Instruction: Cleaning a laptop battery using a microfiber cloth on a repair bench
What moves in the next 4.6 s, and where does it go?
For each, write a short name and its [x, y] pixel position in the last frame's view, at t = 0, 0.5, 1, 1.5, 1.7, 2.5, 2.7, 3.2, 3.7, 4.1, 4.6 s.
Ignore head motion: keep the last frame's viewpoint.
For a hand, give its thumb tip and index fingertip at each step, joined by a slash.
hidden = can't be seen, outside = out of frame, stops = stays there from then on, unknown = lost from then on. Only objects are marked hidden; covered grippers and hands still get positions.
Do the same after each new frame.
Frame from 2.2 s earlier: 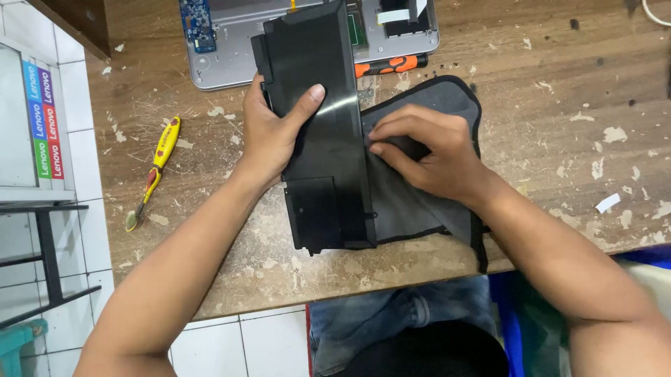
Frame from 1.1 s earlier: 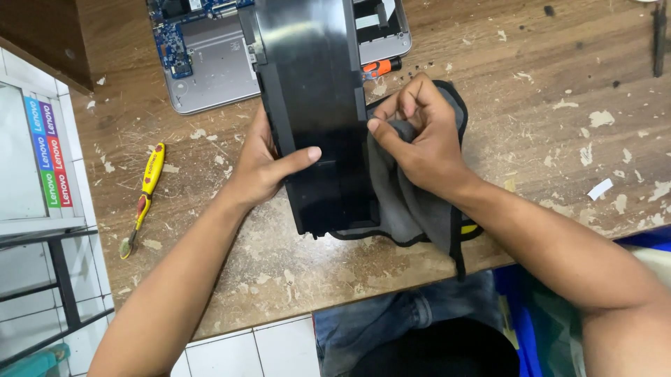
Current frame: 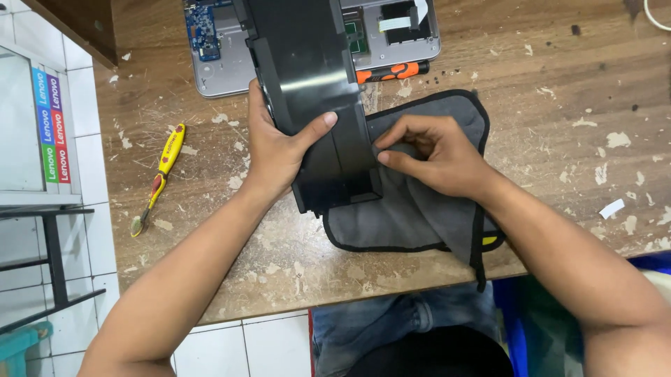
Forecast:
black laptop battery: [313, 96] [316, 94] [318, 96] [309, 94] [305, 95] [312, 100] [312, 97] [308, 95] [294, 96] [284, 98] [281, 98]
gray and yellow microfiber cloth: [414, 180] [415, 183] [412, 184] [418, 183] [414, 184] [404, 188] [402, 186] [404, 188] [406, 191] [401, 192] [396, 192]
left hand: [337, 114]/[288, 74] [330, 117]/[281, 78] [336, 115]/[258, 74] [326, 108]/[255, 70] [321, 104]/[280, 74] [326, 110]/[288, 74] [324, 105]/[289, 71] [321, 105]/[285, 73] [306, 94]/[271, 72] [305, 83]/[263, 81] [295, 89]/[255, 73]
right hand: [383, 157]/[378, 147] [383, 163]/[381, 161] [383, 163]/[390, 166] [394, 163]/[400, 161] [380, 173]/[380, 166] [373, 165]/[382, 164] [374, 158]/[383, 158] [374, 170]/[377, 166] [377, 170]/[389, 171] [352, 171]/[358, 176] [354, 167]/[357, 173]

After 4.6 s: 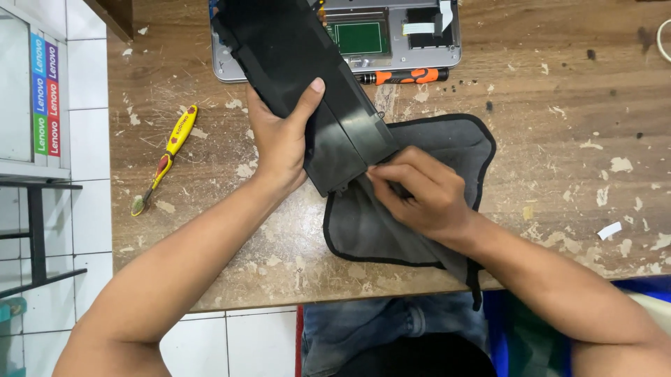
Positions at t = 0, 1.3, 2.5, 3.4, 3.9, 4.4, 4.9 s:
black laptop battery: [302, 91] [337, 90] [343, 86] [364, 94] [359, 100] stops
gray and yellow microfiber cloth: [411, 197] [431, 200] [441, 224] [408, 224] [426, 228] [431, 222] [431, 224]
left hand: [319, 84]/[278, 63] [331, 91]/[321, 78] [324, 94]/[318, 71] [317, 102]/[325, 79] [317, 94]/[313, 77] [318, 90]/[318, 71] [312, 86]/[320, 67]
right hand: [371, 168]/[374, 174] [374, 182]/[372, 186] [403, 219]/[396, 227] [346, 166]/[356, 171] [381, 186]/[391, 184] [367, 187]/[382, 191] [373, 167]/[381, 175]

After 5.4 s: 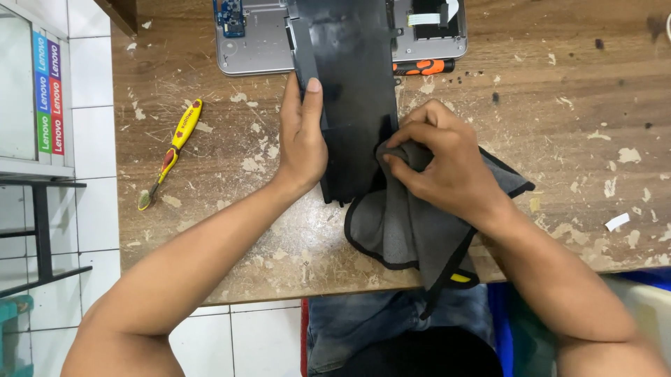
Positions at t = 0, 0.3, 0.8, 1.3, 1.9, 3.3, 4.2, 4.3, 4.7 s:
black laptop battery: [348, 91] [344, 92] [346, 91] [341, 87] [350, 91] [344, 87] [343, 74] [341, 73] [334, 79]
gray and yellow microfiber cloth: [434, 216] [431, 215] [421, 209] [428, 218] [421, 207] [440, 233] [425, 225] [414, 212] [426, 229]
left hand: [310, 78]/[325, 61] [310, 87]/[324, 70] [328, 113]/[336, 97] [323, 102]/[332, 86] [325, 94]/[334, 83] [326, 87]/[326, 62] [330, 81]/[322, 55] [328, 81]/[320, 56] [323, 81]/[320, 60]
right hand: [389, 154]/[390, 147] [388, 154]/[385, 146] [385, 134]/[389, 139] [380, 152]/[387, 157] [381, 129]/[385, 135] [394, 183]/[394, 182] [385, 155]/[386, 155] [379, 133]/[379, 130] [386, 163]/[384, 161]

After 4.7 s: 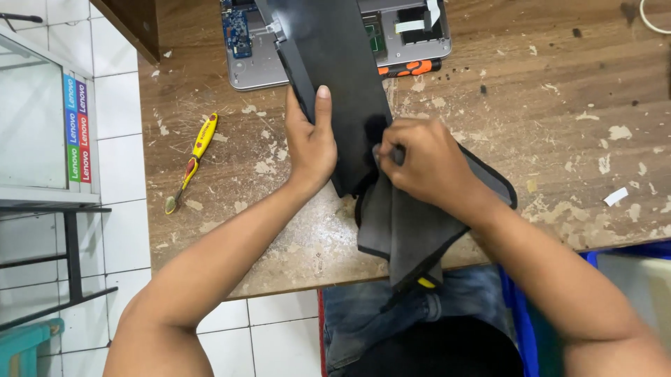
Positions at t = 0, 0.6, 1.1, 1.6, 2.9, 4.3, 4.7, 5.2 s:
black laptop battery: [330, 84] [340, 83] [345, 86] [344, 88] [391, 144] [387, 156] stops
gray and yellow microfiber cloth: [426, 214] [447, 221] [462, 210] [434, 221] [437, 219] [419, 219] [423, 228] [401, 215]
left hand: [321, 86]/[317, 69] [315, 81]/[317, 70] [322, 86]/[322, 69] [326, 87]/[329, 74] [366, 189]/[394, 141] [358, 186]/[391, 152] [358, 186]/[393, 148] [350, 180]/[383, 142]
right hand: [384, 156]/[382, 154] [410, 174]/[415, 175] [459, 160]/[473, 163] [387, 179]/[394, 182] [393, 168]/[389, 165] [386, 170]/[383, 165] [386, 180]/[378, 178] [364, 154]/[361, 154]

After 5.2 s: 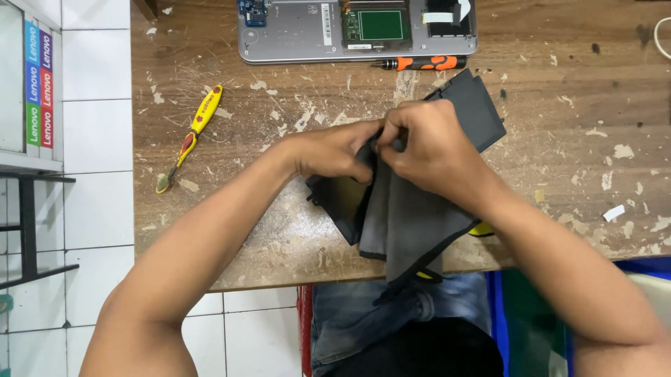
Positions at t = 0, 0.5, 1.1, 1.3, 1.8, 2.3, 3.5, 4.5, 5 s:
black laptop battery: [405, 157] [404, 156] [402, 154] [404, 154] [417, 141] [390, 178] [373, 199] [369, 201] [382, 177]
gray and yellow microfiber cloth: [417, 216] [435, 224] [415, 212] [432, 223] [495, 216] [545, 211] [501, 174] [498, 173] [554, 219]
left hand: [362, 174]/[399, 137] [372, 185]/[413, 144] [372, 170]/[393, 135] [374, 179]/[405, 137] [377, 179]/[412, 123] [357, 197]/[400, 158] [351, 190]/[398, 144] [349, 202]/[397, 148] [349, 188]/[387, 136]
right hand: [384, 147]/[382, 147] [407, 177]/[399, 177] [378, 143]/[380, 146] [398, 169]/[395, 172] [490, 155]/[498, 158] [546, 153]/[555, 138] [429, 160]/[419, 162] [426, 149]/[421, 150] [523, 167]/[540, 136]

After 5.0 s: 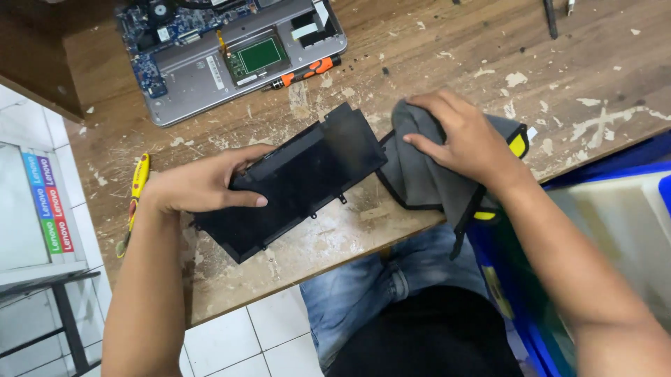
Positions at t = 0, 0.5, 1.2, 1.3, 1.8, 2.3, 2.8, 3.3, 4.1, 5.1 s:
black laptop battery: [291, 183] [311, 162] [301, 190] [299, 190] [290, 192] [265, 197] stops
gray and yellow microfiber cloth: [449, 168] [450, 168] [487, 71] [484, 85] [432, 130] [421, 133] [339, 158] [298, 194] [315, 162] [318, 167]
left hand: [257, 202]/[279, 149] [230, 219]/[302, 165] [282, 232]/[314, 209] [283, 234]/[313, 213] [288, 243]/[312, 213] [258, 128]/[269, 125] [230, 114]/[237, 112] [208, 117]/[222, 118] [207, 125]/[220, 121] [206, 131]/[245, 128]
right hand: [406, 133]/[407, 102] [413, 134]/[414, 108] [527, 46]/[518, 22] [473, 79]/[468, 60] [366, 149]/[363, 140] [369, 136]/[355, 129] [279, 185]/[266, 183] [251, 230]/[231, 231] [255, 177]/[243, 170] [254, 192]/[251, 184]

